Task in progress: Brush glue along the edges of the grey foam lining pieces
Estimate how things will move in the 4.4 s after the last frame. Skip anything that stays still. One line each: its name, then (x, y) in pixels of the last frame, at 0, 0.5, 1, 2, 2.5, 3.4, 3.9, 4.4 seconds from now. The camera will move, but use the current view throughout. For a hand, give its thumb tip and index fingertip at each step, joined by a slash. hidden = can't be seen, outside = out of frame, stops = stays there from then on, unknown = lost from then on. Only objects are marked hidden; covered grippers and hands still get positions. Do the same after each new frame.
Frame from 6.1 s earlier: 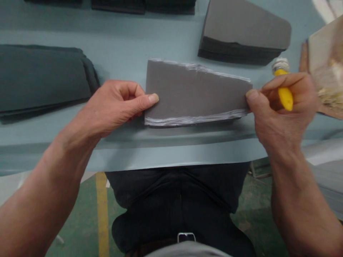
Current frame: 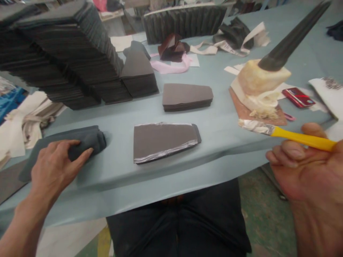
yellow-handled glue brush: (292, 136) (282, 135) (272, 135) (269, 138) (264, 140) (217, 128) (216, 130) (218, 127)
left hand: (89, 150)/(79, 143) (86, 149)/(81, 150) (78, 149)/(78, 150) (78, 149)/(79, 149) (89, 151)/(84, 149) (135, 142)/(129, 143) (136, 143)/(129, 143) (141, 142)/(135, 144)

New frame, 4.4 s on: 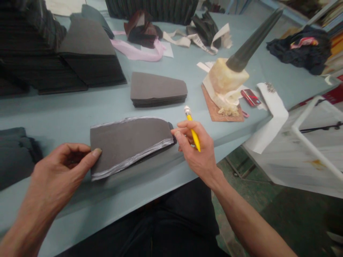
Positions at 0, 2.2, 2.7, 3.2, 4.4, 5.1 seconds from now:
yellow-handled glue brush: (192, 129) (234, 134) (216, 134) (206, 133) (184, 123) (184, 121)
grey foam lining piece: (131, 145) (95, 207) (109, 187) (131, 165) (129, 142) (129, 143)
right hand: (175, 133)/(177, 127) (188, 145)/(212, 137) (199, 131)/(202, 132) (179, 141)/(195, 136) (162, 128)/(175, 122) (163, 125)/(176, 121)

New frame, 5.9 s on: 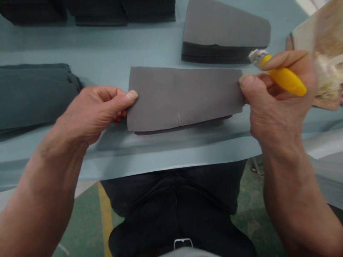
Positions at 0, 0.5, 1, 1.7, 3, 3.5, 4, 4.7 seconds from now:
yellow-handled glue brush: (278, 73) (270, 78) (268, 78) (265, 80) (262, 81) (262, 81) (261, 81) (267, 78)
left hand: (137, 95)/(126, 113) (137, 96)/(125, 114) (138, 96)/(127, 113) (140, 96)/(126, 111) (142, 99)/(127, 114) (143, 100)/(129, 115) (142, 101)/(130, 115) (145, 99)/(129, 113)
right hand: (232, 78)/(259, 74) (234, 89)/(257, 77) (231, 84)/(254, 76) (229, 82)/(251, 81) (235, 87)/(247, 80) (236, 88)/(246, 78) (235, 87)/(247, 80) (236, 80)/(252, 81)

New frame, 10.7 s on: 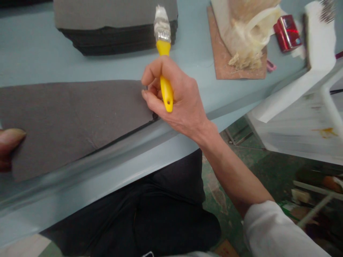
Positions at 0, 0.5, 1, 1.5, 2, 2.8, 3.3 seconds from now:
yellow-handled glue brush: (165, 60) (165, 64) (177, 54) (165, 57) (166, 56) (165, 40) (99, 55)
grey foam lining piece: (78, 121) (90, 122) (92, 120) (89, 122) (94, 123) stops
right hand: (145, 96)/(144, 87) (145, 98)/(146, 89) (151, 96)/(150, 82) (149, 94)/(141, 84) (150, 95)/(140, 84) (144, 89)/(134, 76) (91, 98)/(90, 94)

